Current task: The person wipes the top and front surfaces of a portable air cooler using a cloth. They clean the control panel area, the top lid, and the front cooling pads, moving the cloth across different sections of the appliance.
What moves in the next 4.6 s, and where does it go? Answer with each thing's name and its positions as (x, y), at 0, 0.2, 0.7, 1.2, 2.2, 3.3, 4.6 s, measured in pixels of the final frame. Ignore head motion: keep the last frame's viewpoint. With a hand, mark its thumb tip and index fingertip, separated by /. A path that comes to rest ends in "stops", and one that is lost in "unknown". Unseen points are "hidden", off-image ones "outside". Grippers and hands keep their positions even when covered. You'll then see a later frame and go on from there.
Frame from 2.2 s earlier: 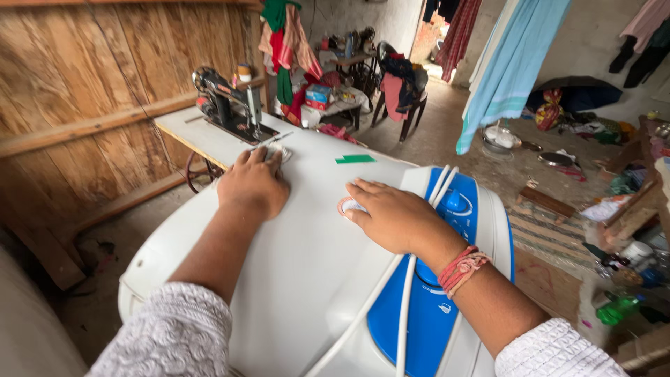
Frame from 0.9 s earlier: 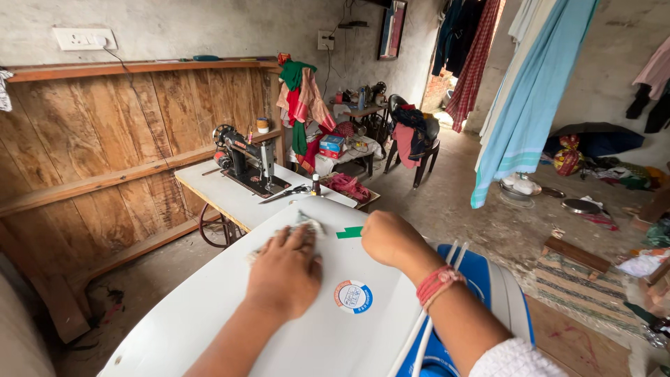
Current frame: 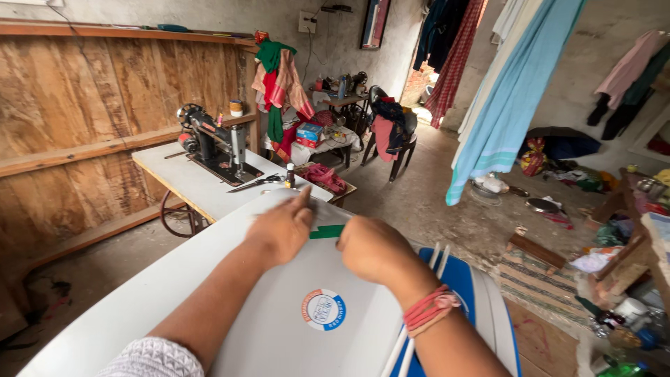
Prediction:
crumpled grey-white cloth: (300, 201) (345, 214) (352, 212) (331, 201) (289, 187) (309, 215) (292, 260)
left hand: (312, 222)/(312, 208) (339, 234)/(344, 193) (343, 234)/(356, 218) (324, 209)/(333, 200) (285, 197)/(295, 184) (292, 242)/(313, 219) (274, 311)/(294, 264)
right hand: (347, 248)/(348, 251) (354, 252)/(351, 258) (351, 256)/(347, 258) (351, 260)/(350, 265) stops

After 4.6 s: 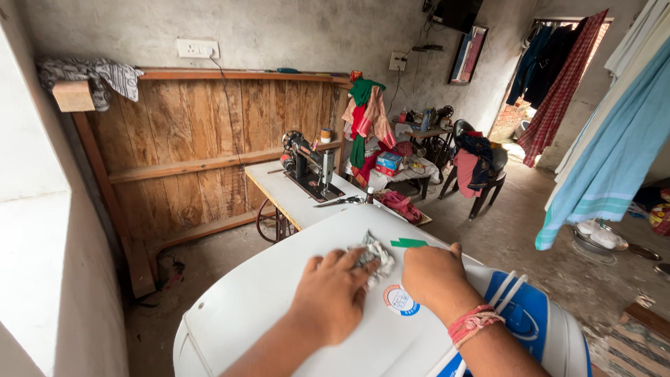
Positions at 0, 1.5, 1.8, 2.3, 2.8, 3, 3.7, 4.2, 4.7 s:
crumpled grey-white cloth: (374, 258) (335, 217) (358, 207) (345, 212) (304, 228) (315, 220) (246, 247) (310, 300) (260, 252)
left hand: (356, 293)/(375, 262) (327, 234)/(337, 215) (352, 218)/(360, 205) (336, 225)/(348, 213) (291, 250)/(302, 224) (303, 238)/(310, 215) (235, 261)/(238, 242) (296, 343)/(308, 303) (246, 289)/(255, 246)
right hand: (420, 273)/(418, 280) (332, 290)/(357, 249) (326, 300)/(361, 250) (328, 298)/(359, 250) (327, 293)/(356, 248) (330, 292)/(358, 248) (329, 294)/(352, 249) (350, 282)/(355, 250) (341, 286)/(357, 250)

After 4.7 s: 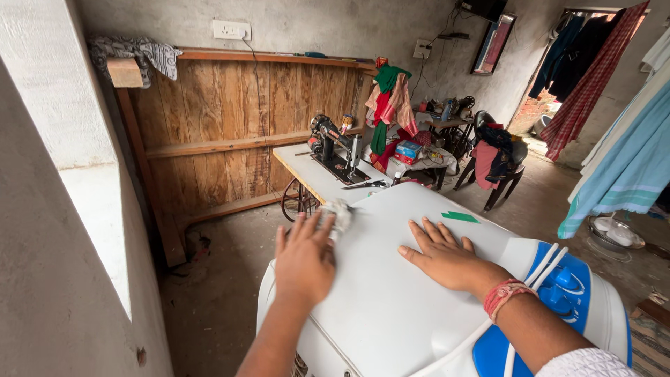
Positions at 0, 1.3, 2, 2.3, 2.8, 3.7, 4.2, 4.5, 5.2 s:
crumpled grey-white cloth: (335, 217) (273, 251) (248, 264) (245, 259) (320, 232) (386, 189) (342, 189) (369, 193) (392, 259)
white power cord: (531, 284) (531, 284) (456, 341) (444, 325) (395, 254) (439, 183) (417, 210) (419, 235) (412, 256)
left hand: (324, 248)/(330, 211) (276, 266)/(261, 246) (243, 276)/(242, 269) (237, 271)/(241, 262) (315, 250)/(313, 241) (392, 191)/(381, 178) (342, 198)/(333, 184) (371, 196)/(365, 194) (379, 289)/(379, 258)
right hand: (404, 251)/(414, 222) (371, 337)/(383, 276) outside/(421, 371) (446, 365)/(434, 352) (395, 264)/(392, 261) (571, 234)/(555, 239) (499, 226)/(492, 230) (495, 226)/(483, 220) (462, 298)/(444, 281)

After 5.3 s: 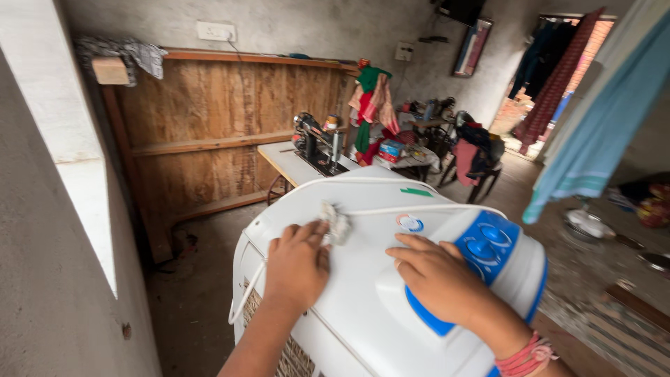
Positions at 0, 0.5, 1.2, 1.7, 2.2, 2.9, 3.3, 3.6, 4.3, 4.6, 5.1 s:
crumpled grey-white cloth: (334, 224) (303, 263) (418, 367) (423, 349) (386, 360) (344, 330) (354, 344) (347, 337) (343, 338) (371, 371) (344, 338)
left hand: (324, 249)/(324, 223) (301, 277)/(303, 266) outside outside/(450, 372) outside (370, 357)/(362, 336) (385, 368)/(373, 346) (381, 361)/(367, 338) (374, 350)/(371, 341) outside/(399, 376) (383, 367)/(379, 349)
right hand: (402, 269)/(392, 257) (446, 296)/(427, 274) (482, 315)/(461, 285) (476, 318)/(457, 291) (468, 318)/(453, 291) (442, 313)/(446, 289) (434, 321)/(446, 291) (427, 323)/(445, 291) (426, 324)/(446, 287) (432, 323)/(444, 286) (436, 321)/(448, 285)

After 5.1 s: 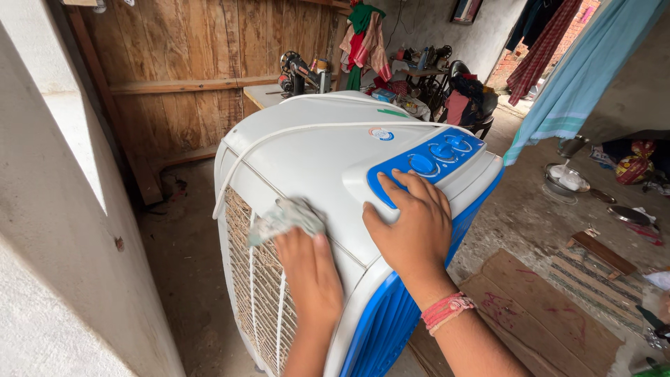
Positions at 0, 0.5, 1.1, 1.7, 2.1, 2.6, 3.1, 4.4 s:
crumpled grey-white cloth: (287, 220) (278, 212) (300, 232) (305, 242) (284, 219) (292, 235) (263, 227) (279, 245)
left hand: (318, 239)/(321, 233) (305, 224)/(308, 229) (323, 249)/(331, 238) (336, 263)/(340, 250) (307, 235)/(314, 244) (303, 235)/(297, 248) (280, 240)/(266, 216) (260, 234)/(253, 229)
right hand: (369, 205)/(382, 175) (366, 206)/(380, 177) (367, 206)/(381, 179) (367, 206)/(382, 178) (368, 207)/(381, 179) (368, 205)/(379, 178) (327, 214)/(320, 182) (315, 213)/(313, 178)

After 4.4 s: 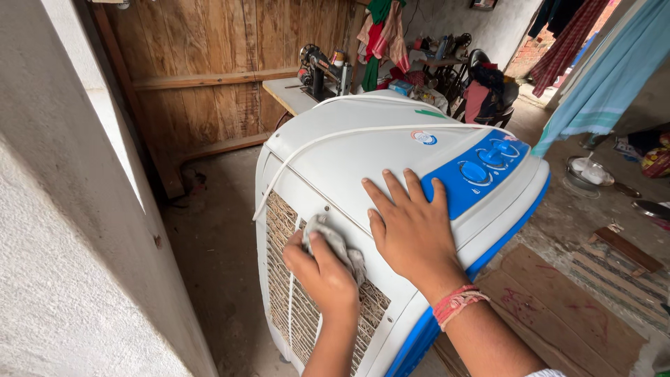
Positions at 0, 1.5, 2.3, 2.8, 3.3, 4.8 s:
crumpled grey-white cloth: (333, 244) (294, 184) (291, 179) (286, 171) (290, 179) (286, 172)
left hand: (317, 234)/(305, 228) (301, 187)/(287, 171) (298, 183)/(291, 168) (285, 172)/(282, 157) (295, 184)/(285, 166) (294, 179)/(278, 158)
right hand: (372, 214)/(369, 180) (365, 214)/(361, 181) (363, 214)/(359, 182) (363, 214)/(358, 182) (362, 217)/(359, 182) (320, 228)/(353, 179)

